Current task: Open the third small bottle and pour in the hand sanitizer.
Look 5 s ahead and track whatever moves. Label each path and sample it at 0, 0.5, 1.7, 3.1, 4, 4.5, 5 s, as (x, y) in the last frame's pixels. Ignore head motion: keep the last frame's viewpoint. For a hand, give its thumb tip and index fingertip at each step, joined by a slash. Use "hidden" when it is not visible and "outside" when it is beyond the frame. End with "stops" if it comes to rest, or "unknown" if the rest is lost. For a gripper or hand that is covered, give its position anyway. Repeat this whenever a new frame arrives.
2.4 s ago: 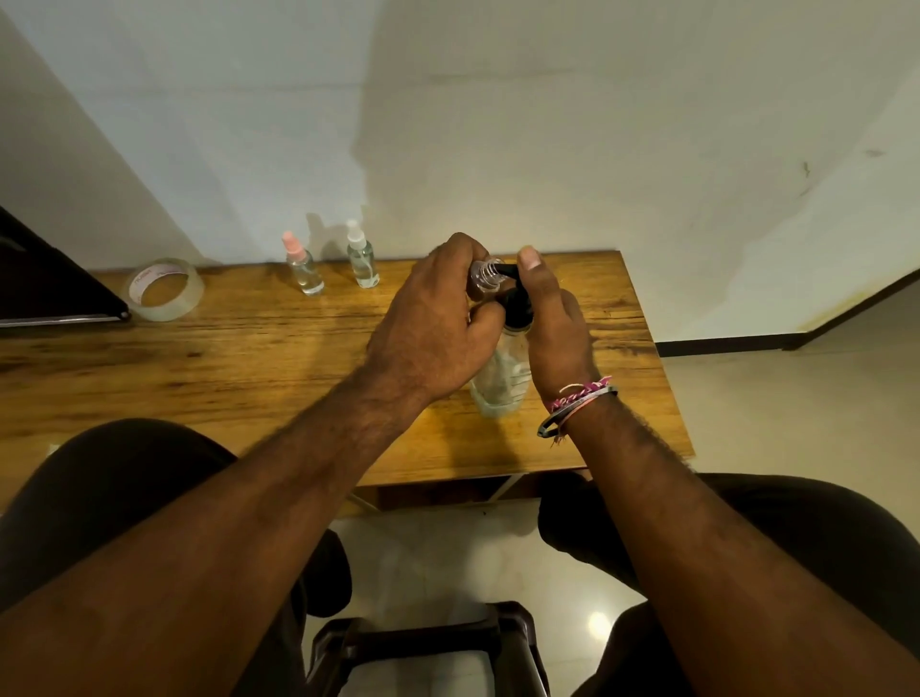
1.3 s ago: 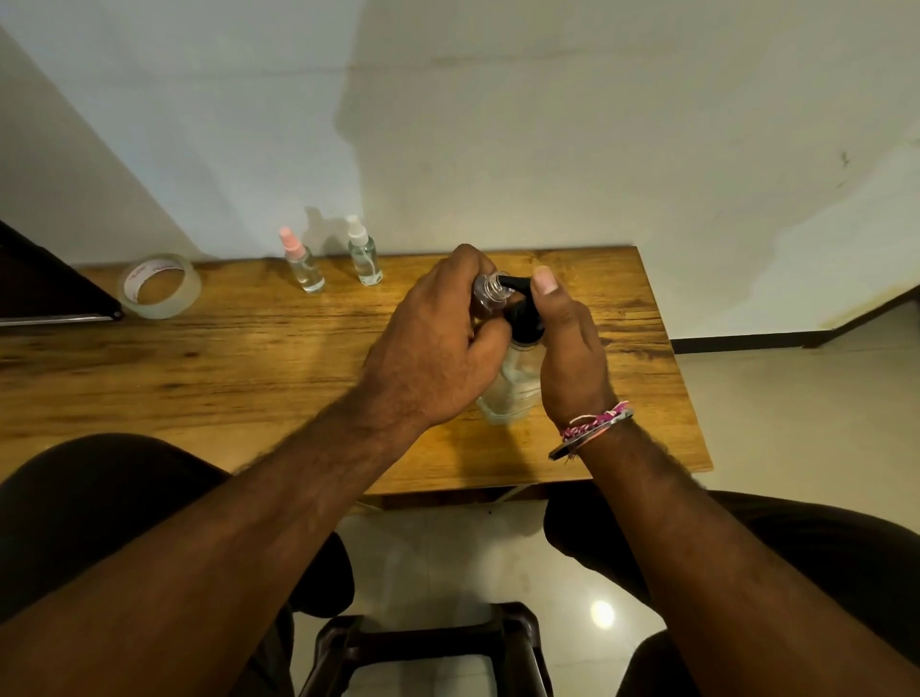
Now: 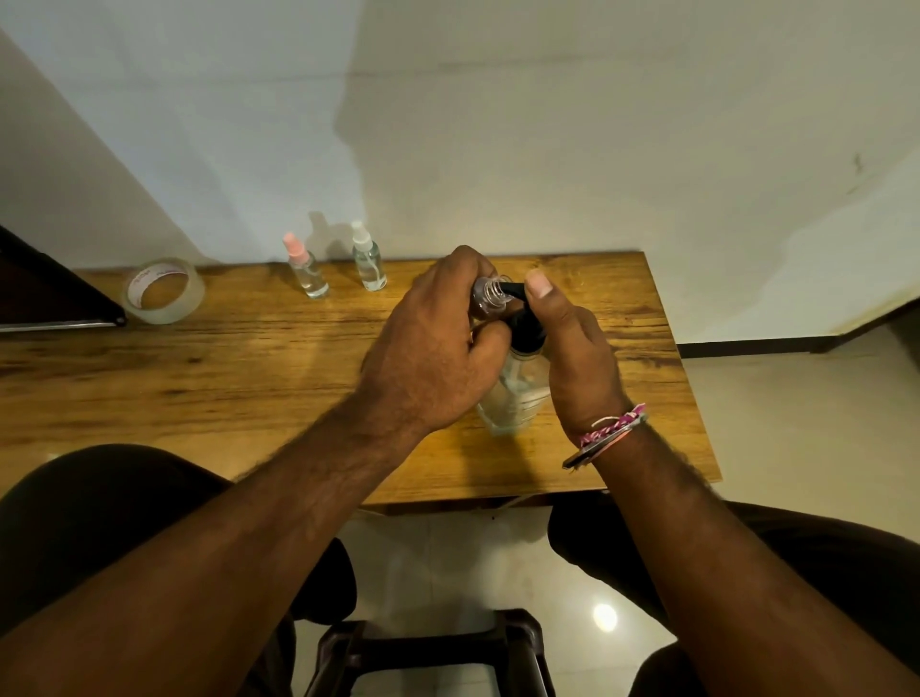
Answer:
right hand: (538, 279)/(496, 310) (536, 279)/(511, 324) (535, 279)/(513, 323) (535, 281)/(500, 321) (544, 273)/(501, 313) (533, 264)/(498, 315) (531, 268)/(491, 313)

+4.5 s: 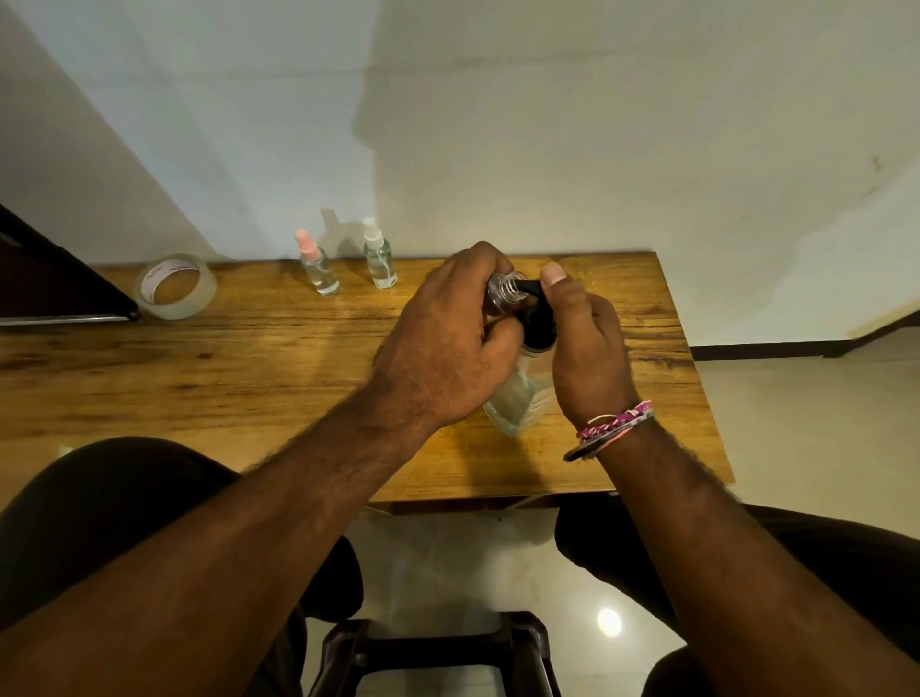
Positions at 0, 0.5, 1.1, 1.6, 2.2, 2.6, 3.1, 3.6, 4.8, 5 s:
right hand: (549, 260)/(512, 311) (547, 264)/(505, 310) (544, 266)/(505, 309) (542, 267)/(498, 296) (540, 271)/(509, 313) (538, 266)/(500, 305) (531, 270)/(494, 304) (534, 267)/(499, 312) (531, 261)/(510, 312) (536, 261)/(518, 315)

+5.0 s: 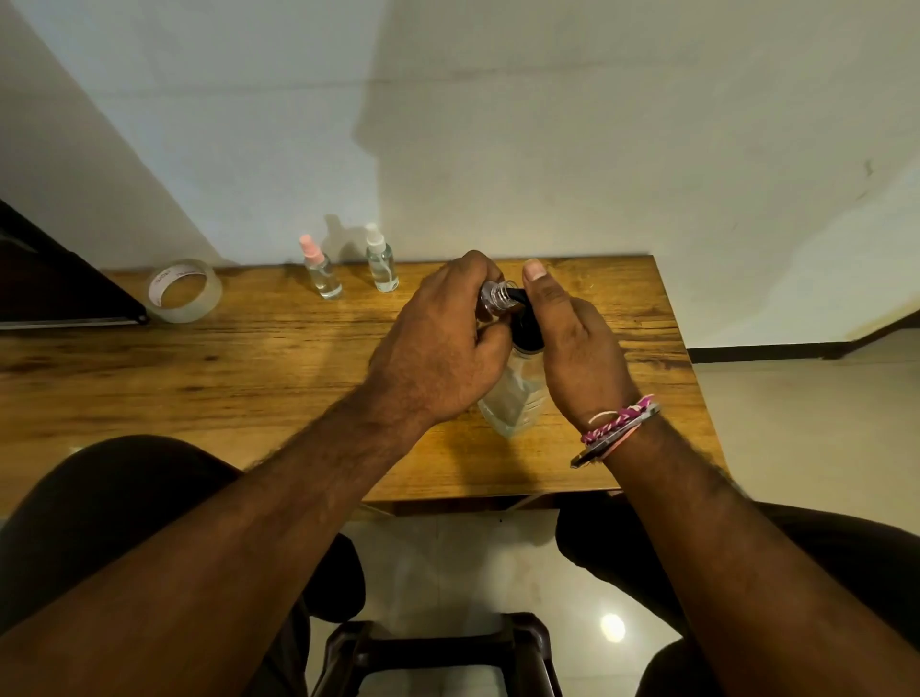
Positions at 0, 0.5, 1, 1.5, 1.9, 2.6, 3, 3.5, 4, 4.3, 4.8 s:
right hand: (533, 265)/(516, 316) (540, 259)/(489, 311) (536, 262)/(507, 322) (539, 260)/(509, 322) (553, 256)/(499, 298) (546, 274)/(502, 320) (548, 276)/(510, 323) (548, 264)/(503, 320) (548, 274)/(511, 326) (554, 274)/(517, 324) (550, 262)/(501, 313)

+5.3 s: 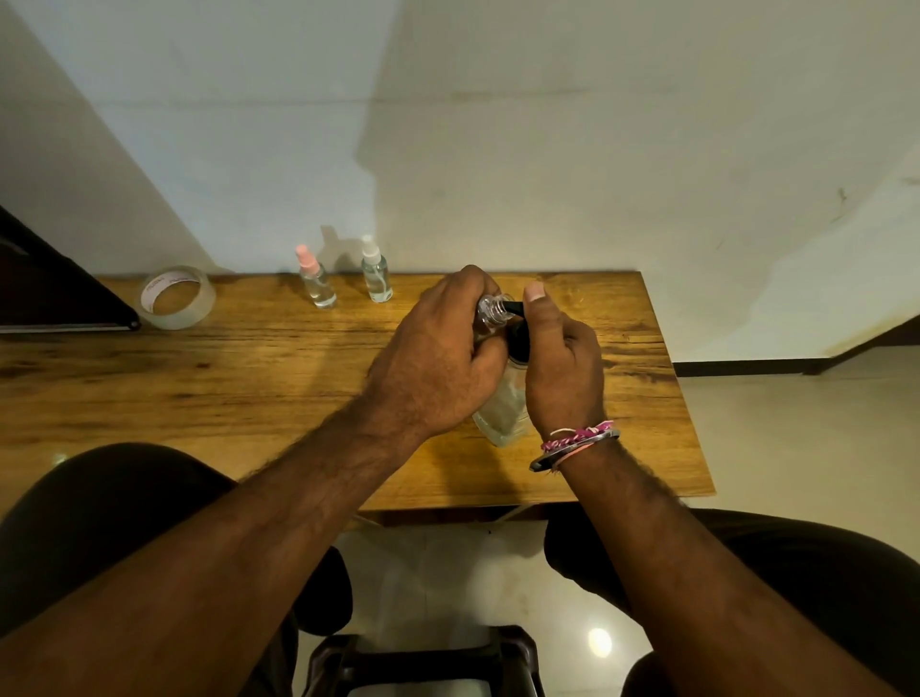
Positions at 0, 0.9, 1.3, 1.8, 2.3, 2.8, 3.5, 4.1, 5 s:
right hand: (539, 289)/(499, 339) (534, 277)/(491, 334) (538, 285)/(499, 336) (540, 286)/(500, 333) (539, 278)/(498, 341) (536, 285)/(497, 327) (546, 287)/(500, 326) (535, 286)/(496, 330) (534, 285)/(490, 317)

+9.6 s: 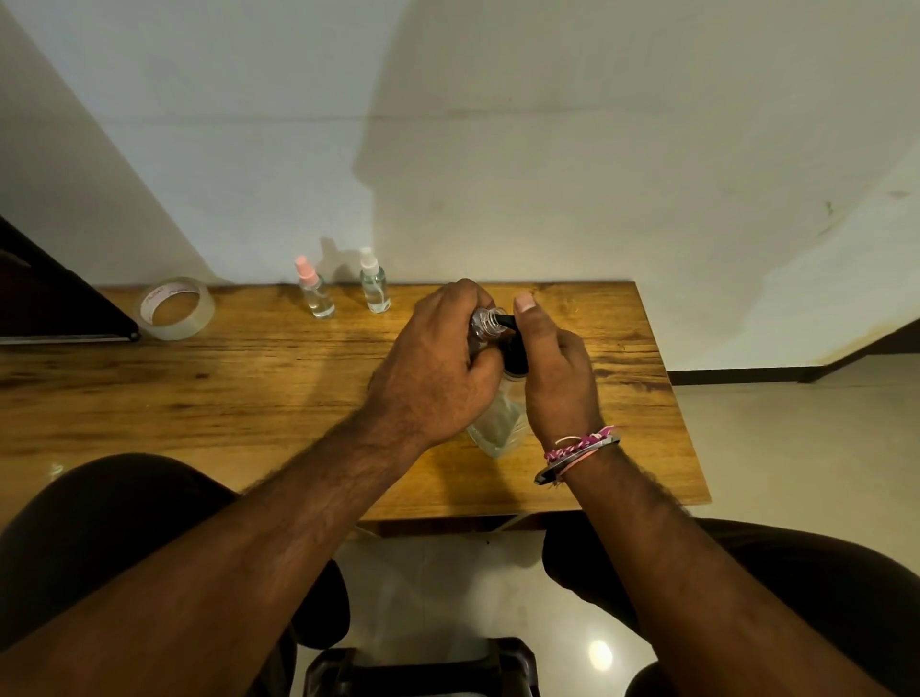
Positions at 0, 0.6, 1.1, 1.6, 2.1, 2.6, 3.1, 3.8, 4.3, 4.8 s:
right hand: (527, 299)/(490, 342) (526, 294)/(485, 338) (523, 293)/(487, 346) (527, 298)/(491, 340) (529, 298)/(487, 330) (528, 303)/(490, 341) (525, 301)/(487, 343) (528, 304)/(483, 334) (527, 307)/(494, 348) (508, 294)/(474, 337)

